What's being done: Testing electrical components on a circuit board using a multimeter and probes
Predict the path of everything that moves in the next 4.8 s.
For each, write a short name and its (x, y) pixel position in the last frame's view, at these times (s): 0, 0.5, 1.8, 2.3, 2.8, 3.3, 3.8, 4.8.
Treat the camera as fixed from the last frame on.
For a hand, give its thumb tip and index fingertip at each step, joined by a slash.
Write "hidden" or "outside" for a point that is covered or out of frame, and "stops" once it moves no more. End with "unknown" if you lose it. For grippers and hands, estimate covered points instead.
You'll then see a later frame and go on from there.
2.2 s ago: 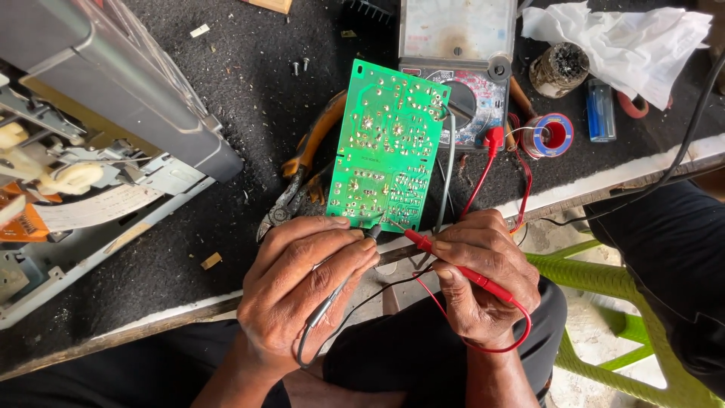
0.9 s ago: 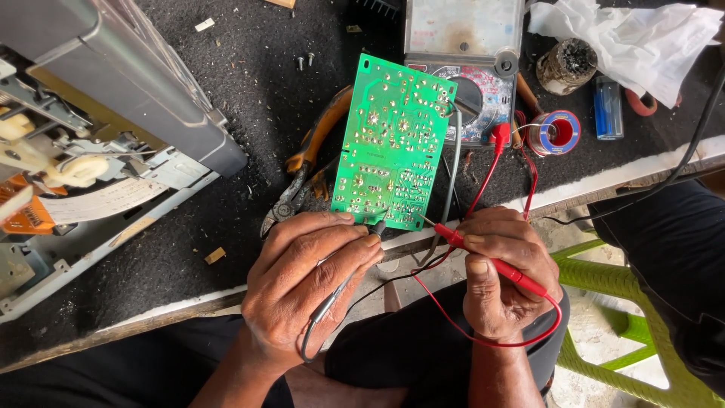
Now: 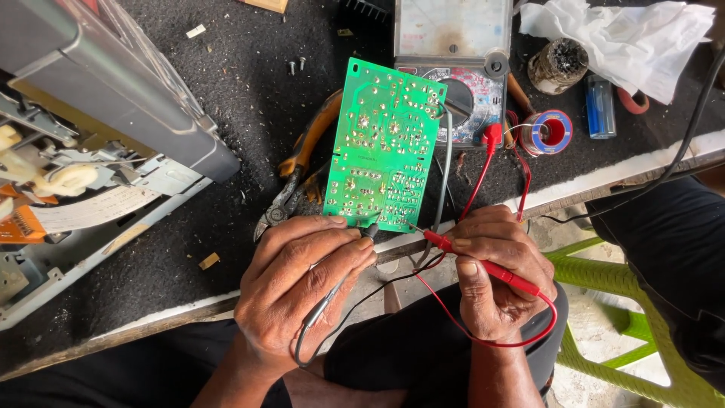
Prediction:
right hand: (467, 259)/(457, 250) (463, 260)/(454, 251) (466, 259)/(456, 248) (459, 265)/(453, 252) stops

